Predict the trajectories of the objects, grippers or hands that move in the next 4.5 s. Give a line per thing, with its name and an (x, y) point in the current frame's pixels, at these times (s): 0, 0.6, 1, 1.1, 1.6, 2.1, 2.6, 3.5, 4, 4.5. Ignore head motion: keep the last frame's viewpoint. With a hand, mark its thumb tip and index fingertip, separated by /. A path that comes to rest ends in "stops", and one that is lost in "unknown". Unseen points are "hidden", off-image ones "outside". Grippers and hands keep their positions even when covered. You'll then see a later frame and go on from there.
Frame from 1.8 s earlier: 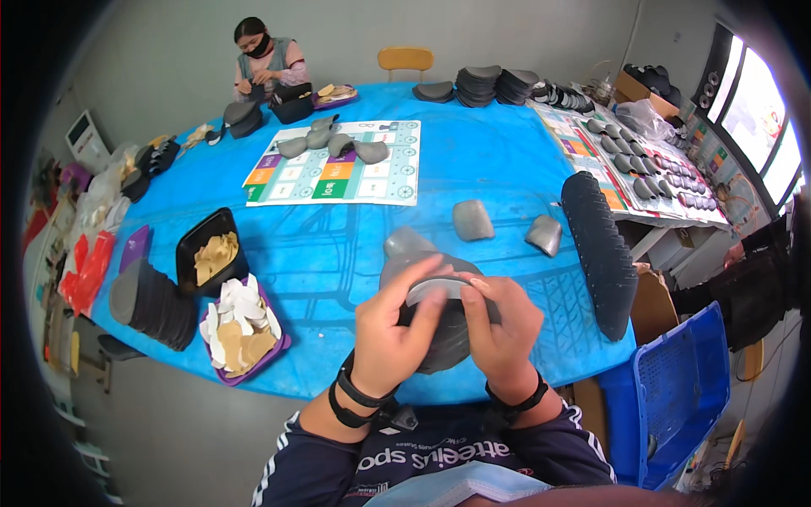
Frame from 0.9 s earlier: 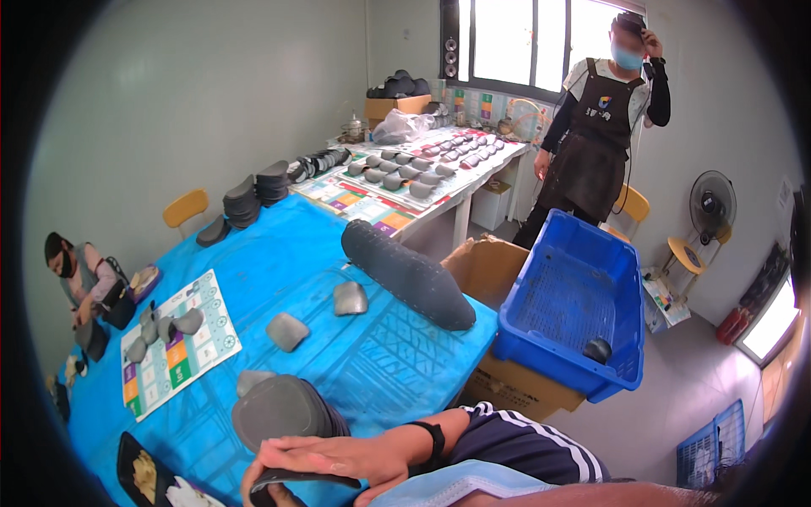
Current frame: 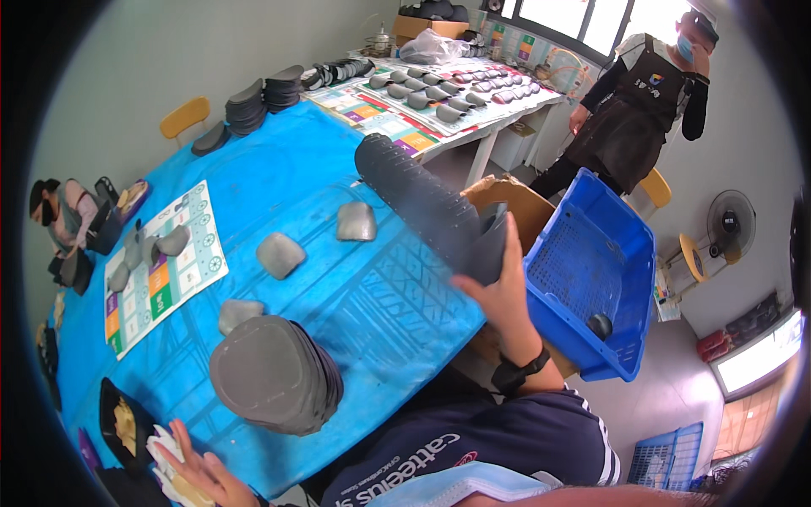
dark grey curved fabric shoe piece: (488, 245) (472, 246) (471, 243) (471, 243) (472, 244) (481, 250) hidden hidden hidden hidden
glossy grey curved shoe piece with tab: (239, 316) (239, 316) (239, 316) (239, 316) (239, 316) (239, 316) (239, 316) (247, 308) (109, 280) outside
left hand: (201, 451)/(153, 436) (201, 458)/(161, 454) (203, 457)/(161, 451) (204, 456)/(162, 450) (207, 446)/(165, 438) (218, 443)/(173, 432) (188, 406)/(139, 374) (245, 311)/(240, 270) (101, 312)/(71, 269) outside/(142, 445)
right hand: (449, 282)/(506, 216) (457, 260)/(493, 219) (456, 259)/(491, 218) (456, 258)/(491, 218) (457, 260)/(495, 217) (468, 267)/(492, 225) (442, 312)/(467, 282) (411, 317)/(411, 290) (414, 312)/(420, 287) (421, 315)/(425, 312)

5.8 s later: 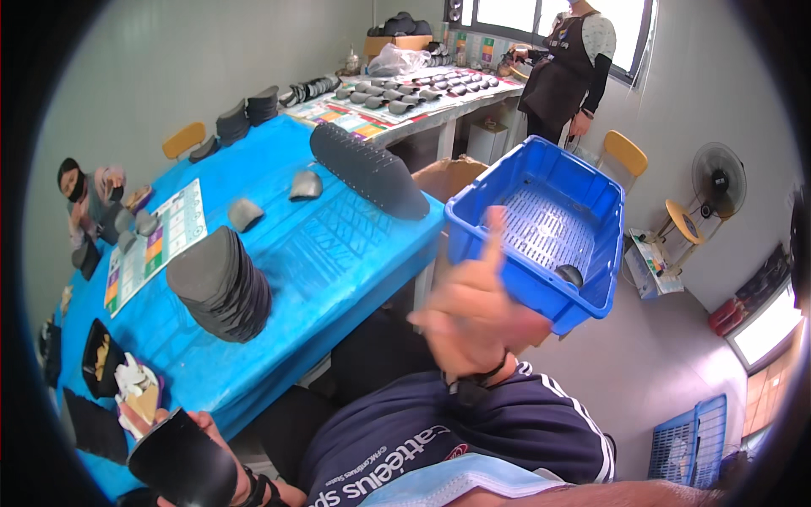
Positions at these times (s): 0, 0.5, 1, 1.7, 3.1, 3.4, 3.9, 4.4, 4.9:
glossy grey curved shoe piece with tab: (184, 461) (276, 434) (283, 396) (280, 407) (294, 396) (293, 383) (506, 133) (493, 201) (475, 207)
left hand: outside/(130, 391) (231, 456)/(202, 353) (229, 401)/(234, 332) (225, 415)/(228, 342) (249, 402)/(240, 336) (220, 383)/(240, 336) (174, 425)/(172, 380) outside outside/(232, 450)
right hand: (430, 328)/(437, 338) (331, 396)/(319, 363) (335, 376)/(343, 350) (329, 381)/(332, 361) (319, 369)/(337, 361) (330, 349)/(347, 346) (510, 147)/(505, 154) (485, 220)/(475, 229) (468, 230)/(461, 233)

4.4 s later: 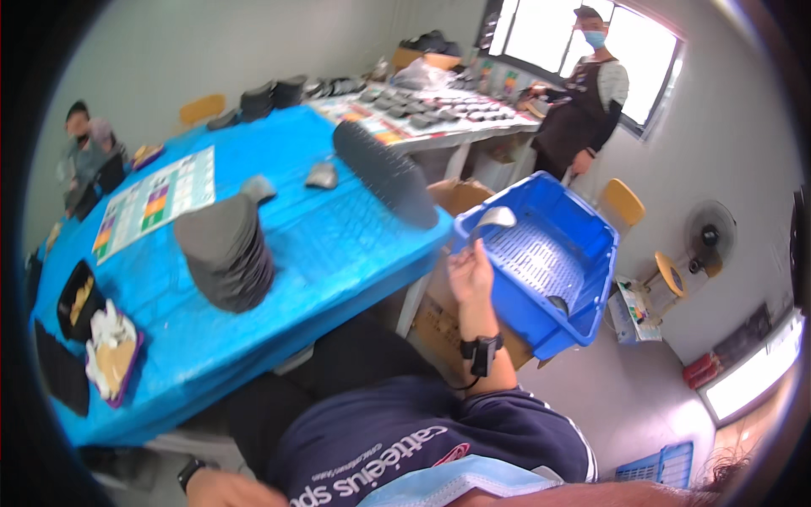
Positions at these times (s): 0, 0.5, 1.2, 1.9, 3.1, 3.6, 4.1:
glossy grey curved shoe piece with tab: (495, 221) (480, 222) (465, 230) (444, 216) (376, 209) stops
left hand: outside (265, 495)/(222, 410) (212, 401)/(183, 359) (181, 352)/(167, 328) (181, 353)/(179, 339) (183, 355)/(187, 346) (183, 354)/(187, 347)
right hand: (484, 238)/(474, 244) (470, 242)/(463, 243) (448, 247)/(440, 252) (420, 229)/(413, 239) (371, 226)/(365, 229) stops

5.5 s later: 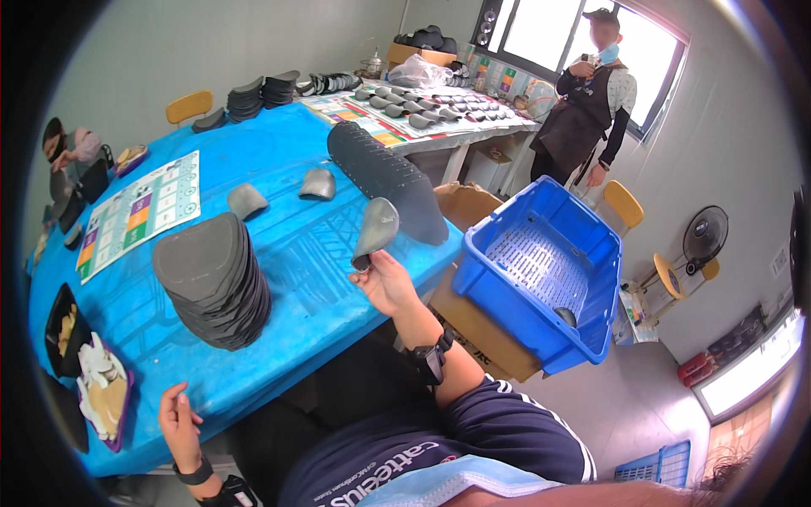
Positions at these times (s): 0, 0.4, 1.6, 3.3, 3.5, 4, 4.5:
left hand: (179, 392)/(183, 383) (180, 391)/(184, 383) (181, 389)/(185, 381) (310, 459)/(290, 432) (343, 473)/(361, 414) (183, 418)/(263, 398) (159, 446)/(230, 417)

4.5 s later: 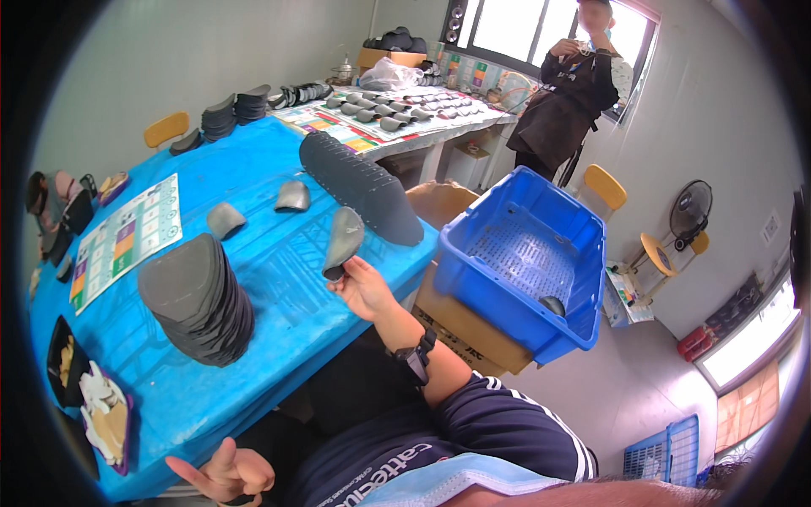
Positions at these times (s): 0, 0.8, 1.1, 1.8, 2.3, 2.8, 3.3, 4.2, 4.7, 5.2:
left hand: (160, 464)/(220, 430) (244, 491)/(250, 485) (243, 488)/(251, 485) (239, 496)/(253, 500) (272, 503)/(281, 497) outside/(285, 500) (250, 506)/(264, 506) outside outside outside/(201, 502)

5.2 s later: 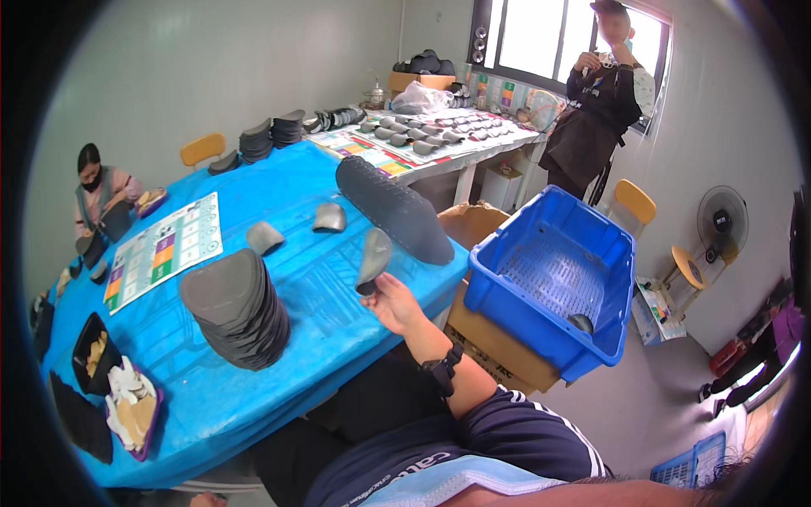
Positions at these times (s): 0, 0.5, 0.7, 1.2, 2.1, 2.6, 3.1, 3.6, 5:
left hand: (224, 504)/(216, 499) (235, 470)/(220, 459) (236, 484)/(227, 487) (217, 468)/(202, 451) (177, 392)/(189, 398) (184, 401)/(187, 413) (191, 403)/(186, 405) (180, 396)/(186, 398) (179, 396)/(187, 401)

